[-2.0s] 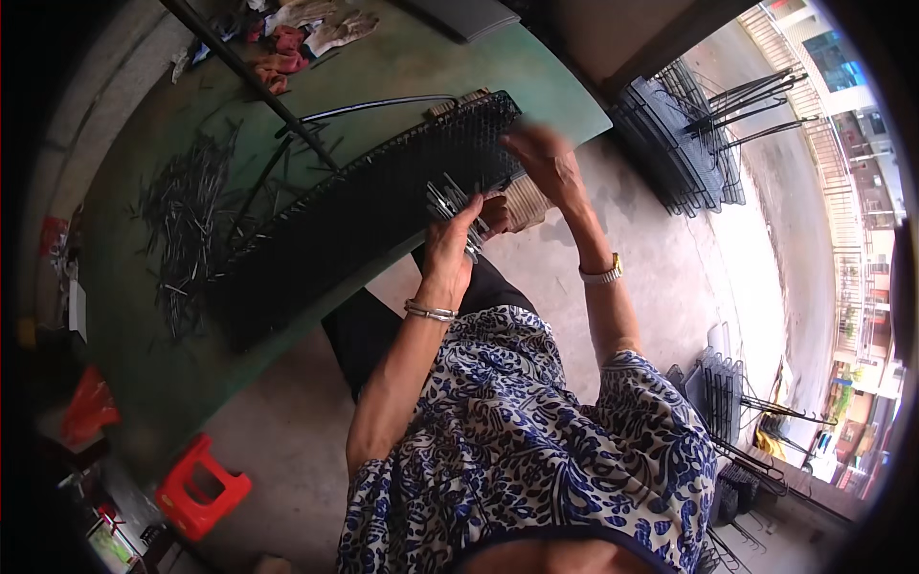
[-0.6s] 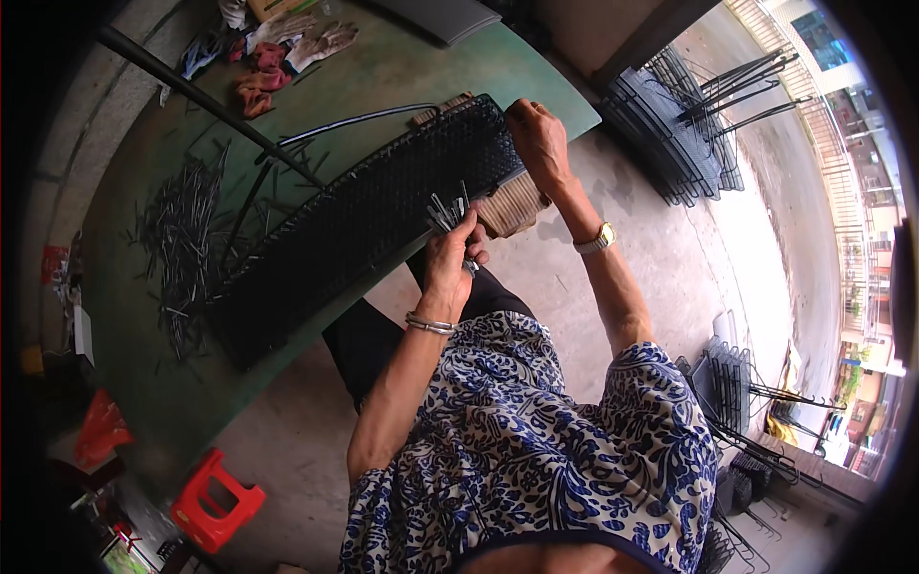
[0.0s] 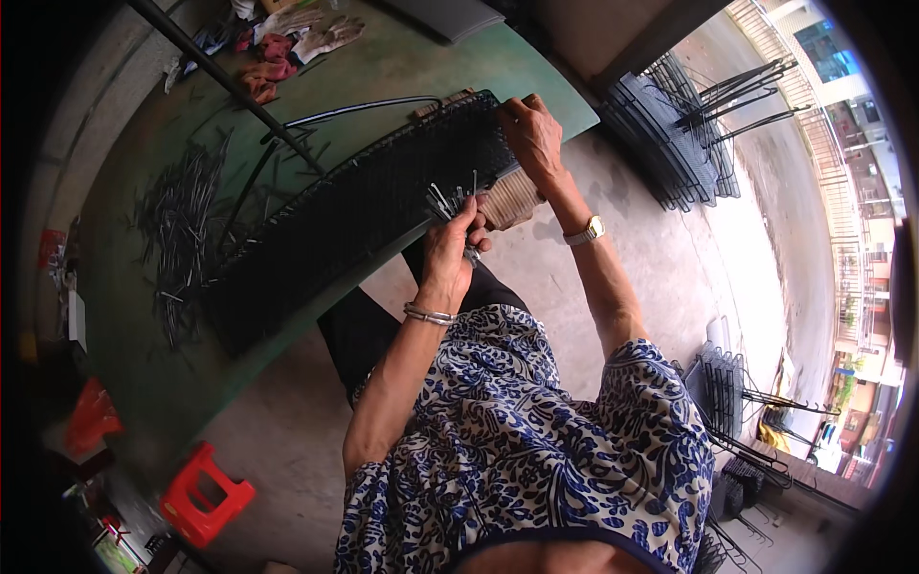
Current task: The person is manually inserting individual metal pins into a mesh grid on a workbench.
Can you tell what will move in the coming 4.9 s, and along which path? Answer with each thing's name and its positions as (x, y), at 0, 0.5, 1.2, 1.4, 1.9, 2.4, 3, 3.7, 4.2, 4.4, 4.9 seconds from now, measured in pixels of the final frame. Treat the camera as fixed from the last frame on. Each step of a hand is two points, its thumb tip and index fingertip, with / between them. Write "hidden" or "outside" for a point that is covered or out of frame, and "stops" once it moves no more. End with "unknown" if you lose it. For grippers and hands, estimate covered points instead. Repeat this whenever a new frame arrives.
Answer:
left hand: (474, 196)/(485, 200) (477, 193)/(490, 200) (469, 197)/(476, 204) (476, 196)/(483, 199) (484, 191)/(486, 199) (458, 202)/(468, 208) (484, 199)/(487, 203) (469, 205)/(477, 208) (486, 196)/(491, 198) stops
right hand: (502, 113)/(505, 112) (508, 118)/(512, 115) (538, 122)/(547, 118) (526, 122)/(533, 117) (493, 185)/(497, 186) (543, 126)/(545, 123) (504, 157)/(515, 157) (541, 124)/(543, 123) (527, 138)/(532, 131) (488, 186)/(493, 188) (499, 174)/(500, 173)

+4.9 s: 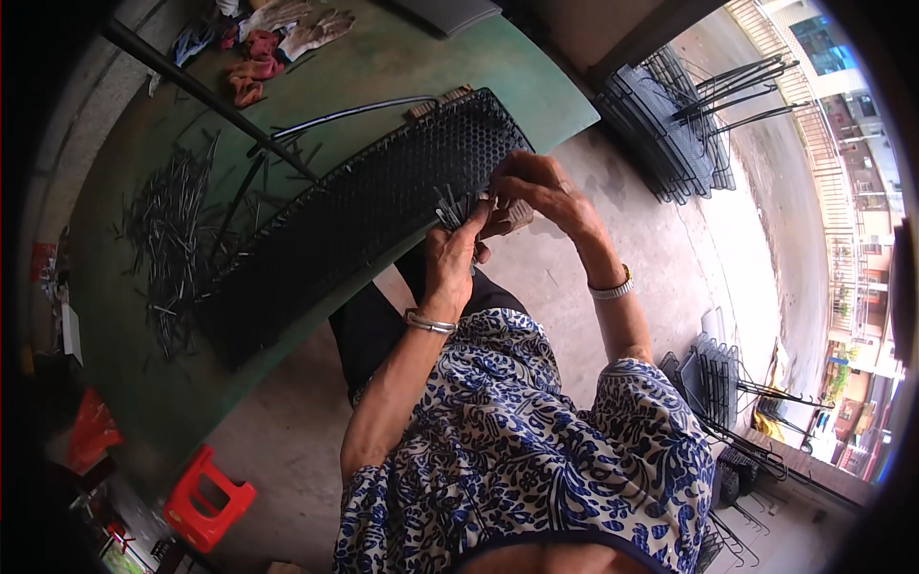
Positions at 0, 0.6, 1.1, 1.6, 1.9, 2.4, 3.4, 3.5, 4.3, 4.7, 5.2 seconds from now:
metal pin: (487, 194) (510, 124) (512, 121) (512, 121) hidden hidden hidden hidden hidden hidden hidden
left hand: (483, 201)/(485, 201) (468, 204)/(477, 201) (470, 202)/(480, 206) (469, 205)/(479, 207) (468, 203)/(478, 206) (473, 200)/(477, 208) (460, 205)/(471, 201) stops
right hand: (501, 179)/(501, 177) (523, 117)/(529, 112) (526, 116)/(533, 111) (527, 118)/(534, 112) (512, 124)/(514, 117) (485, 193)/(484, 185) (502, 115)/(506, 109) (501, 116)/(506, 110) (476, 182)/(476, 182) (503, 101)/(507, 100) (497, 100)/(502, 97)

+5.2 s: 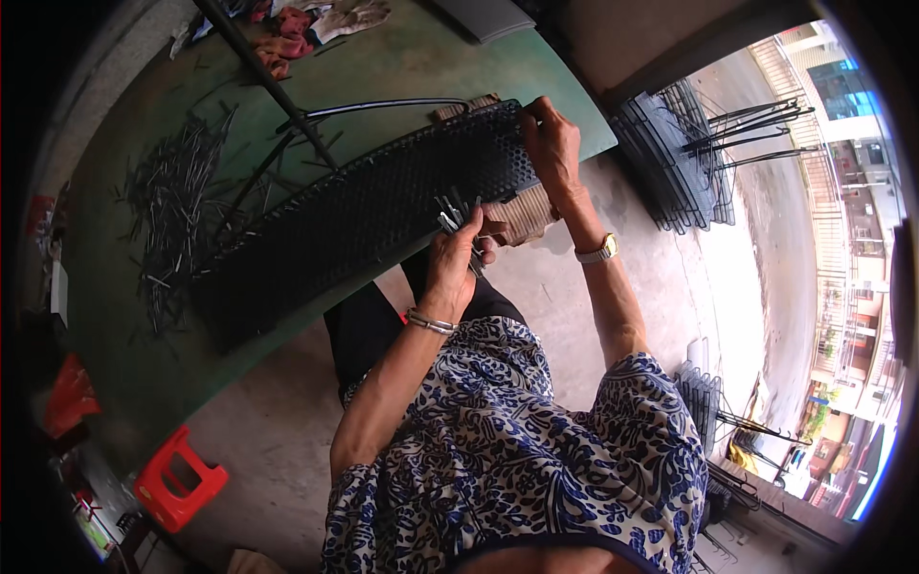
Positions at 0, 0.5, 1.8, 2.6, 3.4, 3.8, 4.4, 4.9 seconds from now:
bundle of metal pins: (455, 218) (450, 210) (456, 214) (465, 213) (464, 212) (467, 209) (474, 214) (460, 216)
left hand: (480, 207)/(490, 210) (476, 203)/(487, 200) (482, 202)/(487, 215) (486, 204)/(504, 212) (489, 204)/(508, 213) (491, 201)/(499, 219) (500, 209)/(510, 222) (484, 197)/(497, 205)
right hand: (525, 113)/(530, 111) (500, 161)/(501, 155) (491, 198)/(488, 197) (510, 103)/(515, 100) (490, 167)/(485, 160) (504, 104)/(513, 101) (477, 184)/(475, 184) (502, 111)/(506, 107)

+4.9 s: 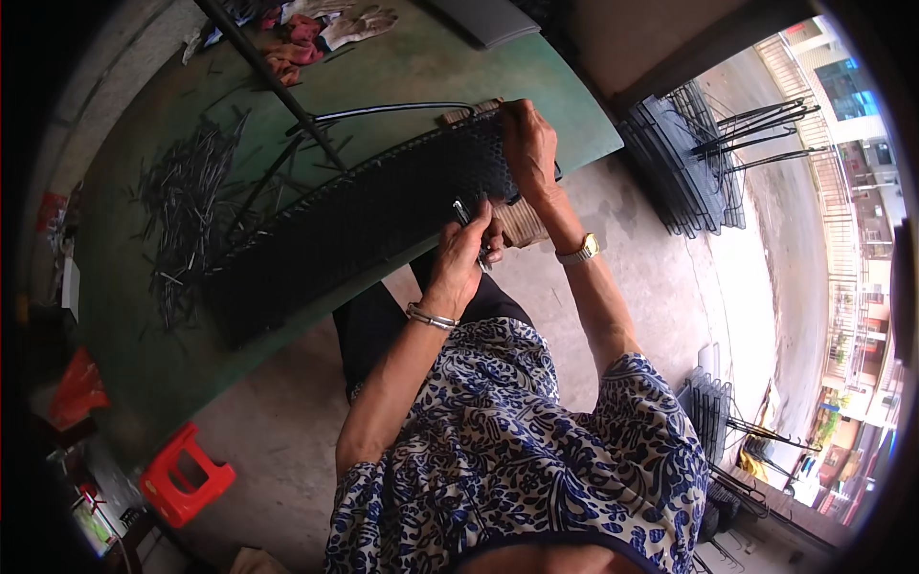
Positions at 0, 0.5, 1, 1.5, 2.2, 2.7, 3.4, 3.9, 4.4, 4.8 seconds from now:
bundle of metal pins: (465, 217) (454, 216) (462, 221) (461, 214) (460, 220) (471, 223) (470, 218) (486, 224) (489, 223) (472, 230)
metal pin: hidden hidden hidden hidden hidden hidden hidden hidden (504, 203) (530, 142)
left hand: (488, 199)/(501, 207) (478, 197)/(491, 205) (485, 205)/(497, 209) (484, 199)/(497, 203) (491, 205)/(493, 206) (491, 209)/(501, 212) (490, 207)/(504, 209) (510, 221)/(518, 227) (518, 225)/(519, 235) (490, 216)/(502, 216)
right hand: (505, 114)/(509, 110) (490, 156)/(489, 147) (523, 119)/(528, 114) (504, 125)/(506, 118) (503, 179)/(501, 175) (523, 124)/(529, 121) (515, 130)/(513, 122) (508, 201)/(500, 193) (515, 201)/(512, 203) (544, 134)/(544, 130)

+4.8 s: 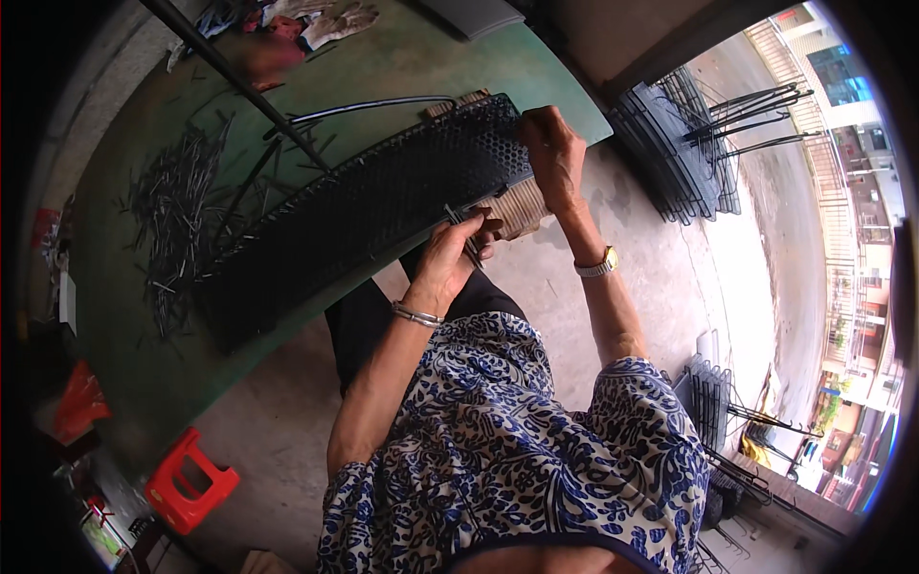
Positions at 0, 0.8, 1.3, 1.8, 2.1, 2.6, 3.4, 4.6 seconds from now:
right hand: (529, 123)/(529, 120) (519, 122)/(518, 120) (515, 117)/(515, 117) (508, 120)/(509, 114) stops

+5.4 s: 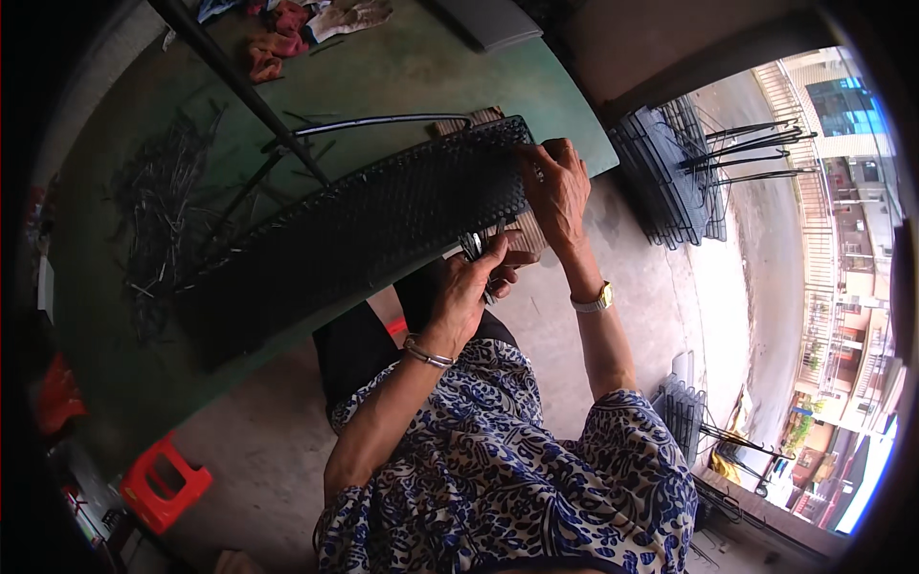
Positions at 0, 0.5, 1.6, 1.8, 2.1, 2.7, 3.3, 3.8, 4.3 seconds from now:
metal pin: hidden hidden hidden hidden hidden hidden (511, 233) (546, 172) (541, 173)
left hand: (503, 238)/(516, 238) (501, 231)/(508, 239) (488, 237)/(499, 234) (488, 236)/(499, 240) (494, 236)/(504, 238) (509, 246)/(513, 254) (509, 241)/(509, 252) (495, 247)/(496, 257) (497, 248)/(503, 249)
right hand: (525, 161)/(523, 152) (528, 189)/(525, 172) (550, 165)/(551, 162) (542, 165)/(541, 160) (535, 167)/(532, 157) (521, 232)/(519, 225) (533, 219)/(525, 222) (563, 172)/(563, 170) (558, 166)/(560, 166)

